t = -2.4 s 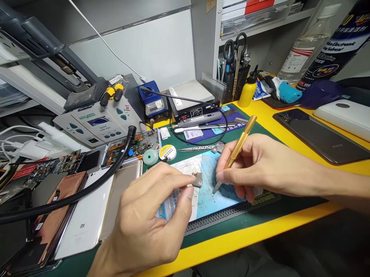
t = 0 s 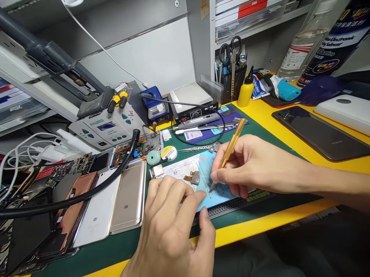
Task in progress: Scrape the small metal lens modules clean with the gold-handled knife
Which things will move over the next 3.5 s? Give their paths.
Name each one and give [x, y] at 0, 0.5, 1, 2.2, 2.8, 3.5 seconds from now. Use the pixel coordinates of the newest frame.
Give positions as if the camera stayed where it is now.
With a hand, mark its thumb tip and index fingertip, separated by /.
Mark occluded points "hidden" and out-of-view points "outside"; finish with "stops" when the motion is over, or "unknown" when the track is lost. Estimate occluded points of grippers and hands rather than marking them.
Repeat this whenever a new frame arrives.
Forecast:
gold-handled knife: [228, 154] [229, 150] [231, 148] [234, 142] [242, 138] [249, 130]
left hand: [199, 207]/[208, 199] [208, 213]/[214, 196] [199, 212]/[205, 193] [202, 200]/[208, 201] [208, 173]/[201, 192] [171, 162]/[168, 178]
right hand: [213, 183]/[219, 180] [215, 176]/[221, 174] [217, 174]/[221, 172] [217, 168]/[221, 165] [219, 165]/[224, 162] [221, 157]/[227, 154]

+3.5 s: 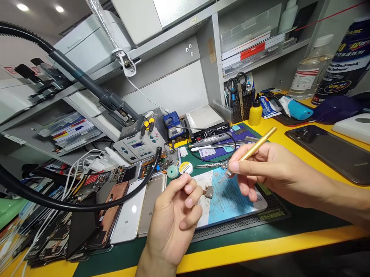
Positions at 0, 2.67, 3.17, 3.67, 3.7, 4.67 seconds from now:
gold-handled knife: [249, 153] hidden hidden [237, 163] [237, 163] [240, 160]

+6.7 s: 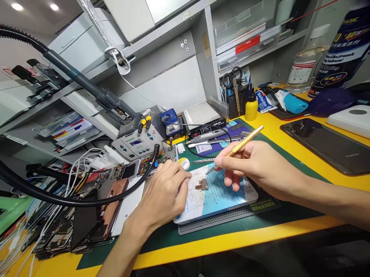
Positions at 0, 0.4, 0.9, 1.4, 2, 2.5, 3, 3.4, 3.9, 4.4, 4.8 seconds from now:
gold-handled knife: [235, 150] [236, 149] [238, 148] [235, 150] [238, 146] [240, 142] [240, 143] [239, 144] [233, 170] stops
small metal lens module with copper flex cable: [203, 185] [203, 185] [203, 185] [203, 185] [203, 185] [204, 185] [199, 180] [202, 179] [208, 172] [212, 177] [215, 179]
left hand: [187, 178]/[192, 179] [186, 186]/[195, 185] [168, 182]/[169, 184] unknown
right hand: [211, 165]/[218, 166] [211, 163]/[218, 165] [212, 162]/[220, 164] [212, 164]/[219, 168] [214, 157]/[222, 163] [217, 153]/[223, 159] [217, 153]/[224, 161] [217, 155]/[224, 161] [213, 161]/[219, 188] [213, 170]/[224, 193] [214, 173]/[232, 199]

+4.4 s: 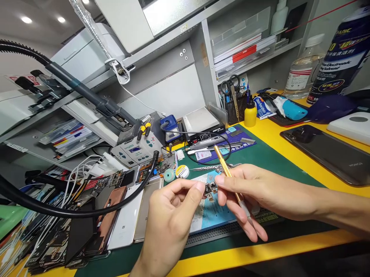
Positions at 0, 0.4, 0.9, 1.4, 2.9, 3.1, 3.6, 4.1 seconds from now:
gold-handled knife: [231, 180] [230, 181] [231, 188] [231, 190] [226, 170] stops
small metal lens module with copper flex cable: [210, 189] [214, 191] [213, 196] [215, 206] [206, 201] stops
left hand: [204, 184]/[206, 194] [208, 203]/[217, 198] [213, 212]/[221, 203] [210, 215]/[218, 202] [202, 207]/[206, 203] [203, 208]/[206, 206] [202, 205]/[206, 201] [203, 204]/[208, 201]
right hand: [211, 182]/[222, 207] [212, 186]/[231, 214] [214, 199]/[232, 220] [211, 204]/[236, 221] [215, 183]/[226, 193] [215, 183]/[223, 191] [212, 182]/[224, 193] [213, 178]/[218, 188]

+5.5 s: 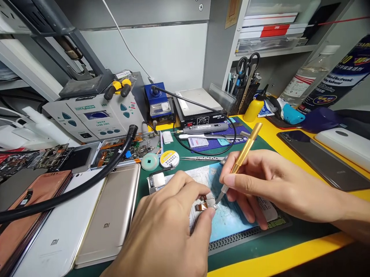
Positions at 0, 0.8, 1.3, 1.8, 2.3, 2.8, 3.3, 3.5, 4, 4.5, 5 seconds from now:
gold-handled knife: [238, 163] [237, 164] [238, 163] [236, 164] [241, 168] [232, 168] [232, 171] [232, 170] [234, 171] [243, 177] [235, 176]
small metal lens module with copper flex cable: [209, 200] [210, 202] [210, 203] [210, 203] [209, 204] [209, 206] stops
left hand: [205, 206]/[212, 197] [205, 206]/[214, 199] [206, 208]/[215, 197] [204, 206]/[213, 201] [203, 209]/[209, 207] [203, 209]/[213, 205] [205, 209]/[217, 204] [207, 209]/[224, 203] [205, 213]/[217, 203] [204, 213]/[211, 205] [204, 211]/[212, 206]
right hand: [220, 186]/[227, 188] [221, 194]/[227, 194] [220, 194]/[230, 196] [219, 197]/[227, 197] [222, 201]/[230, 201] [222, 199]/[224, 197] [224, 204]/[225, 198] [222, 206]/[223, 199] [224, 206]/[225, 204] [220, 202]/[230, 214] [217, 203]/[227, 209]

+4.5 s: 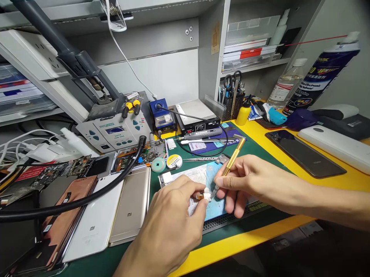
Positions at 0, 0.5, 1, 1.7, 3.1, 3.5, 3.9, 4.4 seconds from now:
gold-handled knife: [228, 168] [223, 167] [211, 164] [230, 172] [254, 193] [262, 210] [264, 215] [257, 198]
right hand: [212, 186]/[221, 196] [210, 187]/[218, 192] [205, 190]/[217, 194] [215, 185]/[219, 195] [220, 190]/[219, 202] [220, 203]/[221, 202] [219, 207]/[220, 204] [219, 196]/[219, 198]

